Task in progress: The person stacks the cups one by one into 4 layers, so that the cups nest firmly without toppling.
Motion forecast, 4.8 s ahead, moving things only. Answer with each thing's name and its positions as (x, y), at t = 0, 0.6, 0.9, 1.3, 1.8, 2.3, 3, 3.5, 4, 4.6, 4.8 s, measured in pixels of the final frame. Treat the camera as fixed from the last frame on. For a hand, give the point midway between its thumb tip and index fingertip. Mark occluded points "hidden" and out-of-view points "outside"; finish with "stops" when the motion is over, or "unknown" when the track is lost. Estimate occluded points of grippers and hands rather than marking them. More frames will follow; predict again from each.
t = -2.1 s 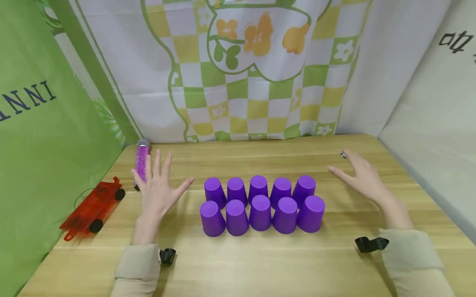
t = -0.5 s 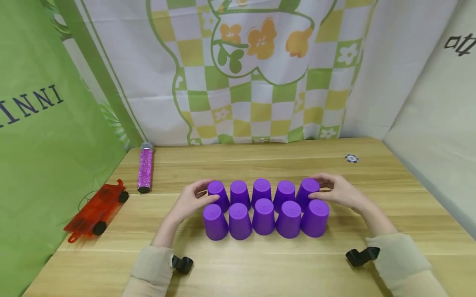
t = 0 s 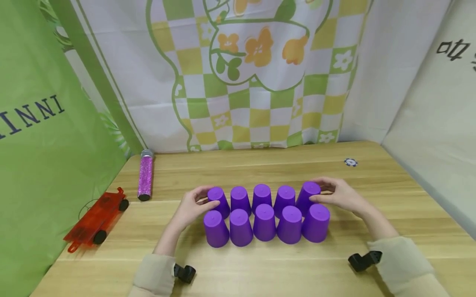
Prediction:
purple plastic cup: (307, 195) (311, 182) (304, 172) (291, 169) (277, 174) (274, 176) stops
purple plastic cup: (218, 200) (218, 200) (217, 201) (217, 201) (218, 201) (217, 201) (218, 200) (216, 201) (210, 197) (216, 179) (220, 176)
left hand: (221, 195) (221, 194) (220, 195) (220, 195) (220, 194) (220, 195) (220, 194) (219, 194) (211, 188) (219, 169) (223, 167)
right hand: (312, 189) (315, 171) (309, 163) (293, 161) (281, 166) (276, 169) (277, 170) (299, 154) (323, 161) (304, 183) (300, 186)

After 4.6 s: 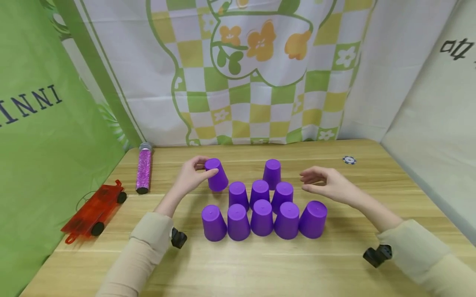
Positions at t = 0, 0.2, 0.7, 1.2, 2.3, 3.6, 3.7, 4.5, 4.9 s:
purple plastic cup: (216, 175) (220, 172) (230, 172) (243, 171) (252, 174) stops
purple plastic cup: (283, 196) (283, 196) (283, 196) (282, 195) (282, 195) (300, 179) (306, 175) (295, 174) (292, 175)
left hand: (218, 165) (222, 162) (232, 163) (246, 162) (255, 167) (218, 163) (216, 166) (214, 189) (224, 187)
right hand: (304, 180) (299, 183) (289, 187) (286, 188) (285, 189) (307, 170) (312, 165) (299, 164) (294, 165)

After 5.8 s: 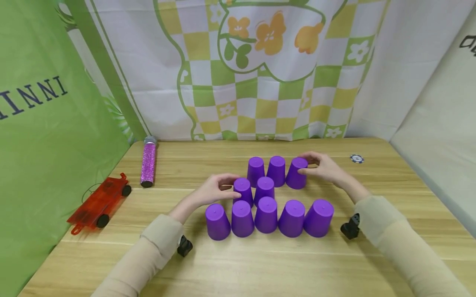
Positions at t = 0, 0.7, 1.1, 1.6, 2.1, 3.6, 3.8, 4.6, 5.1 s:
purple plastic cup: (242, 191) (234, 190) (224, 180) (219, 169) (228, 170) (236, 174) stops
purple plastic cup: (319, 218) (319, 218) (319, 218) (319, 218) (319, 218) (320, 219) (322, 218) (334, 193) (324, 156)
left hand: (244, 186) (237, 182) (225, 171) (221, 160) (231, 162) (237, 167) (231, 167) (201, 166) (194, 176)
right hand: (300, 164) (313, 162) (329, 163) (337, 181) (329, 203) (324, 207) (327, 207) (343, 182) (331, 145)

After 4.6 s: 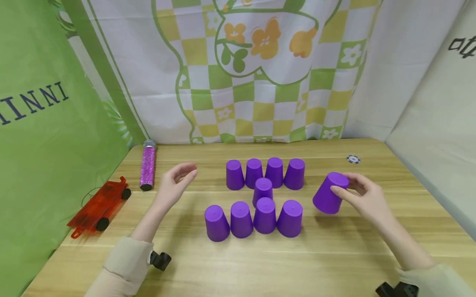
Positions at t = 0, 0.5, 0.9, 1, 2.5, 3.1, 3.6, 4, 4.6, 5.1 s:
purple plastic cup: (330, 193) (320, 157) (299, 145) (296, 144) (288, 152) stops
purple plastic cup: (216, 223) (216, 223) (216, 223) (216, 223) (217, 224) (212, 219) (206, 190) (213, 167) (221, 147) (234, 145)
left hand: (199, 168) (193, 178) (206, 198) (209, 202) (221, 215) (214, 206) (207, 180) (214, 157) (224, 135) (237, 134)
right hand: (338, 182) (326, 146) (305, 133) (301, 133) (291, 142) (298, 143) (322, 155) (322, 184) (309, 205) (297, 205)

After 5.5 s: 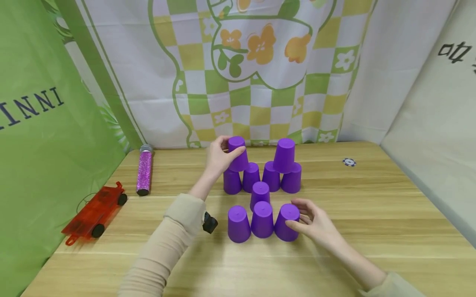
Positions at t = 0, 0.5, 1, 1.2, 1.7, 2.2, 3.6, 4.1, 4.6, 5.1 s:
purple plastic cup: (287, 223) (288, 223) (288, 223) (287, 223) (291, 219) (301, 205) (274, 129) (263, 139) (260, 152) (259, 154)
left hand: (242, 143) (245, 146) (244, 147) (242, 146) (222, 148) (209, 168) (235, 208) (242, 214) stops
right hand: (291, 210) (291, 212) (291, 212) (291, 211) (296, 205) (307, 190) (280, 117) (266, 129) (261, 142) (261, 143)

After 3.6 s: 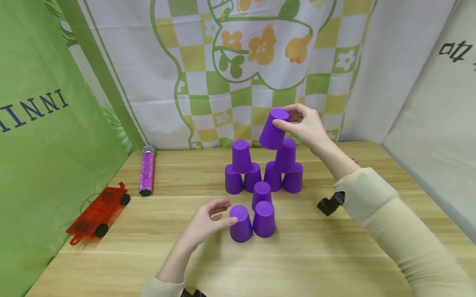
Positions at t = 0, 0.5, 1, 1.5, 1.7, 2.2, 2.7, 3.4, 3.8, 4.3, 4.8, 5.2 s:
purple plastic cup: (274, 129) (264, 139) (262, 152) stops
purple plastic cup: (240, 224) (240, 223) (241, 223) (240, 223) (241, 223) (240, 223) (234, 212) (225, 162) (232, 143) (243, 124) (251, 127) (251, 129)
left hand: (237, 207) (244, 213) (245, 214) (245, 214) (245, 214) (244, 213) (236, 200) (227, 150) (235, 131) (245, 113) (255, 116) (256, 118)
right hand: (281, 117) (267, 129) (263, 142) (262, 143) (263, 141) (265, 136) (283, 132) (295, 184) (282, 206) (270, 211) (268, 212) (267, 213)

